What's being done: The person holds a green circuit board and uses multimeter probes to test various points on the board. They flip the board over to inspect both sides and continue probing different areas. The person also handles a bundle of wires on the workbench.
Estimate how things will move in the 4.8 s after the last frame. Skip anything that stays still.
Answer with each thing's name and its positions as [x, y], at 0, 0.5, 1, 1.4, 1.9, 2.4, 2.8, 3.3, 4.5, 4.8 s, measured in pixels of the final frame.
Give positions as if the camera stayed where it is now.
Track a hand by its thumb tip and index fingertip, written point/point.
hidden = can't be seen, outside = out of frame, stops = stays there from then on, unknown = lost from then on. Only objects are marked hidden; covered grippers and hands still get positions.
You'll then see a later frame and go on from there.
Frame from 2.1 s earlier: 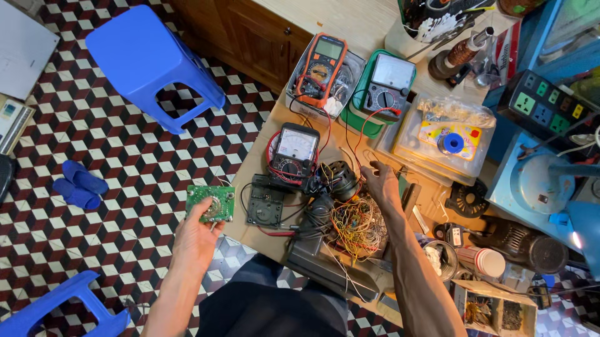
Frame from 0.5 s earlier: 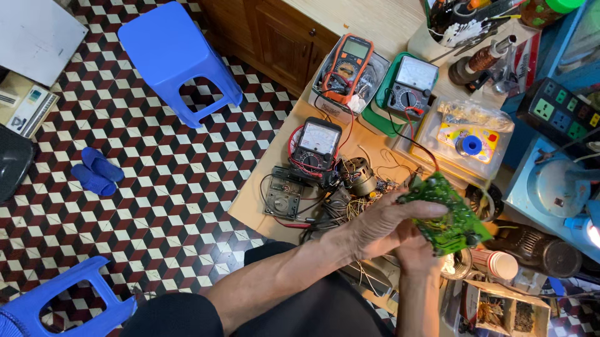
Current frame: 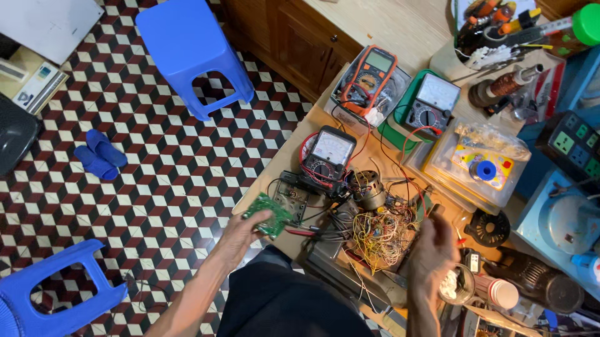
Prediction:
green circuit board: [268, 215] [228, 219] [212, 209] [227, 221] [251, 220] [236, 216] [245, 215] [256, 205] [320, 297] [332, 308]
red multimeter probe: [300, 232] [300, 232] hidden hidden hidden hidden [322, 196] [352, 235] [359, 321] [354, 304]
black multimeter probe: [306, 227] [306, 227] hidden hidden hidden hidden hidden [329, 204] [325, 254] [326, 241]
left hand: [267, 213]/[272, 213] [223, 217]/[226, 215] [207, 206]/[210, 204] [223, 217]/[225, 216] [246, 218]/[248, 215] [232, 214]/[231, 212] [242, 212]/[242, 210] [252, 202]/[252, 200] [325, 301]/[330, 269] [333, 312]/[346, 281]
right hand: [425, 224]/[431, 216] [300, 171]/[301, 161] [282, 219]/[284, 211] [292, 230]/[294, 222] [295, 231]/[296, 223] [287, 237]/[287, 232] [309, 192]/[318, 188] [313, 216]/[325, 210] [356, 276]/[341, 256] [352, 251]/[352, 247]

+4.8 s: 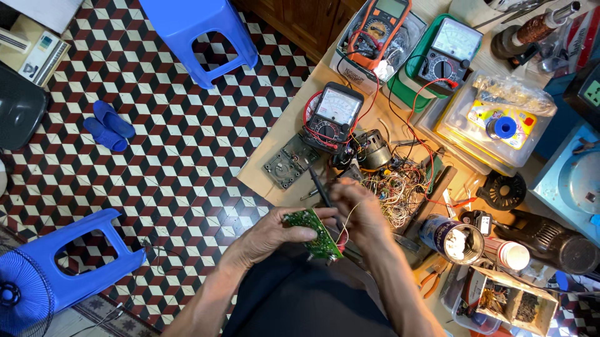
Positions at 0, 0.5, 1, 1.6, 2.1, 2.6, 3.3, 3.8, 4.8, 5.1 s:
green circuit board: [312, 234] [292, 196] [288, 195] [270, 189] [249, 167] [254, 150] [315, 149] [324, 148] [358, 134] [368, 148]
red multimeter probe: [342, 242] [474, 283] [521, 252] [402, 183] [363, 187] [337, 189] hidden hidden hidden hidden
black multimeter probe: [319, 187] [314, 183] [314, 183] [314, 183] [314, 183] [310, 160] [500, 279] [503, 284] hidden hidden
left hand: [311, 235]/[329, 212] [292, 192]/[303, 186] [289, 194]/[289, 193] [273, 191]/[272, 191] [247, 163]/[251, 163] [252, 147]/[254, 147] [313, 144]/[313, 142] [323, 140]/[329, 143] [359, 129]/[359, 132] [367, 143]/[366, 144]
right hand: [337, 186]/[339, 183] [513, 214]/[499, 202] [575, 199]/[579, 192] [420, 145]/[411, 145] [373, 199]/[376, 197] [303, 172]/[301, 163] [506, 261]/[501, 269] [515, 264]/[521, 257] [463, 309]/[471, 280] outside/[482, 306]

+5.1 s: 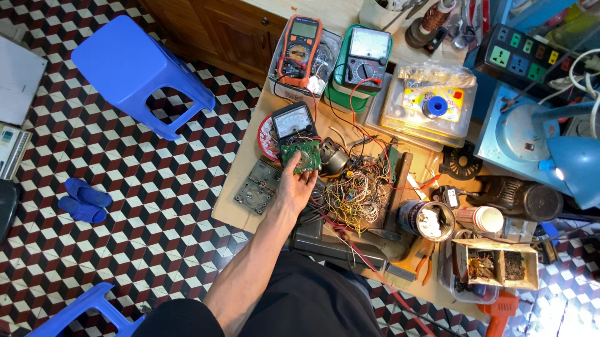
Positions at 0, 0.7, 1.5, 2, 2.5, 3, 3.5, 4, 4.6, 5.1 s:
green circuit board: [302, 156] [214, 176] [467, 238] [498, 214] [485, 212] [483, 217] [471, 220] [486, 226] [506, 233] [512, 239]
red multimeter probe: hidden hidden [582, 290] [588, 258] outside outside outside [551, 281] [552, 299] [579, 316]
black multimeter probe: hidden outside [503, 283] [516, 251] [502, 246] [503, 250] [492, 253] [534, 265] [552, 271] [556, 282]
left hand: [297, 152]/[302, 153] [209, 177]/[216, 172] [464, 228]/[468, 225] [496, 209]/[495, 204] [494, 214]/[476, 213] [485, 217]/[478, 213] [475, 220]/[459, 216] [483, 225]/[476, 221] [490, 241]/[510, 228] [495, 250]/[519, 242]
right hand: [412, 302]/[407, 270] [480, 321]/[472, 297] [501, 298]/[486, 270] [567, 284]/[572, 257] outside [572, 307]/[572, 288] [593, 312]/outside [539, 271]/[541, 266] [543, 296]/[538, 275] [568, 313]/[556, 292]

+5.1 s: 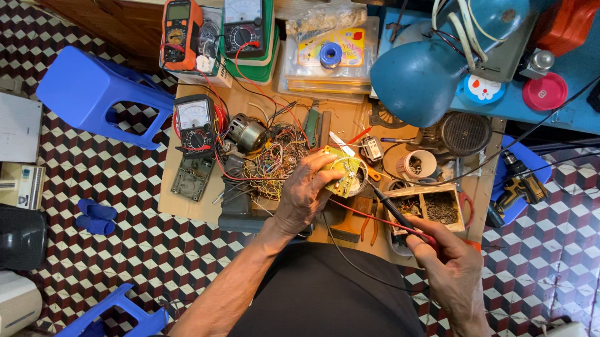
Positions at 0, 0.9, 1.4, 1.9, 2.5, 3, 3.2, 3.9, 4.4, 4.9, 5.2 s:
green circuit board: [341, 172] [346, 177] [350, 178] [348, 174] [369, 158] [367, 134] [370, 126] [369, 122] [362, 128] [360, 134] [358, 138]
red multimeter probe: [427, 240] [420, 244] [417, 243] [424, 244] [367, 236] [374, 213] [374, 204] [380, 184] stops
black multimeter probe: [392, 209] [381, 213] [382, 212] [391, 208] [396, 188] [400, 168] [398, 161] [400, 154] [397, 156] [398, 157] [397, 161]
left hand: [334, 188]/[339, 174] [346, 192]/[347, 185] [349, 193]/[350, 187] [346, 190]/[349, 182] [370, 176]/[379, 161] [369, 156]/[380, 137] [370, 148]/[383, 131] [360, 138]/[361, 101] [355, 146]/[352, 113] [350, 155]/[353, 127] [347, 157]/[352, 129]
right hand: [413, 239]/[410, 220] [402, 239]/[399, 222] [396, 238]/[396, 224] [408, 237]/[408, 219] [399, 178]/[389, 180] [394, 154]/[386, 150] [394, 149]/[382, 141] [392, 137]/[394, 134] [388, 135]/[375, 132] [389, 139]/[378, 132] [387, 144]/[378, 137]

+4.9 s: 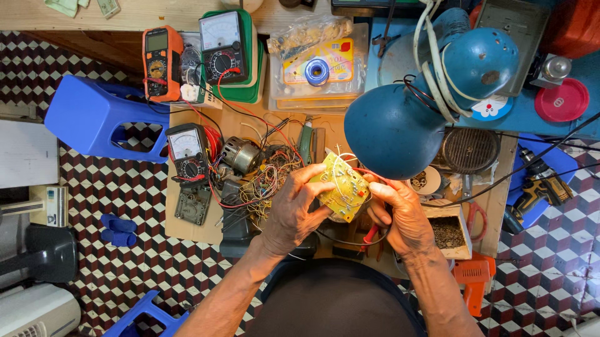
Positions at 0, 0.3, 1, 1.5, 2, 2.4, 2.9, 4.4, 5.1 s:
green circuit board: [341, 187] [339, 191] [340, 198] [342, 199] [344, 197] [343, 198] [339, 205] [343, 219] [335, 212]
red multimeter probe: [368, 238] [370, 239] [370, 249] [370, 252] [369, 254] [368, 258] [365, 263] [365, 277] [359, 283]
black multimeter probe: [387, 206] [386, 209] [386, 210] [386, 209] [390, 205] [387, 204] [384, 210] [387, 216] [378, 216]
left hand: [333, 207]/[330, 184] [331, 209]/[330, 185] [330, 216]/[333, 192] [332, 215]/[334, 191] [339, 216]/[338, 188] [346, 197]/[338, 186] [344, 200]/[336, 192] [347, 238]/[343, 205] [336, 216]/[333, 200]
right hand: [375, 185]/[364, 176] [374, 190]/[365, 182] [375, 200]/[369, 192] [376, 200]/[369, 192] [377, 200]/[373, 190] [374, 203]/[370, 192] [373, 210]/[369, 201] [376, 211]/[372, 206] [372, 215]/[363, 211]

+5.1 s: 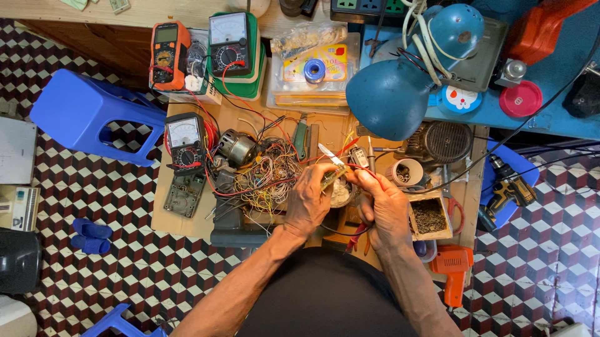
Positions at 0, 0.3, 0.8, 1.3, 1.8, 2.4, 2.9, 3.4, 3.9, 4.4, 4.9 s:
green circuit board: [334, 177] [330, 172] [331, 175] [332, 177] [333, 177] [323, 171] [305, 147] [307, 138] [313, 140] stops
red multimeter probe: [355, 239] [364, 232] [361, 236] [360, 236] [359, 237] [382, 195] hidden hidden hidden hidden hidden
black multimeter probe: [372, 178] [391, 178] [387, 180] [379, 180] [376, 181] [384, 182] [354, 187] [345, 172] [339, 170] [338, 168] [333, 166]
left hand: [334, 180]/[332, 166] [334, 175]/[335, 169] [334, 174]/[340, 172] [335, 176]/[342, 174] [333, 176]/[342, 173] [329, 174]/[334, 172] [308, 149]/[316, 144] [313, 139]/[319, 133] [319, 140]/[325, 140] [315, 142]/[323, 139] [312, 143]/[320, 142]
right hand: [367, 176]/[359, 175] [384, 173]/[375, 171] [377, 178]/[370, 176] [369, 181]/[365, 180] [365, 183]/[362, 178] [385, 188]/[369, 192] [347, 197]/[350, 190] [343, 178]/[342, 170] [337, 177]/[339, 170] [337, 174]/[334, 170] [335, 173]/[329, 179]

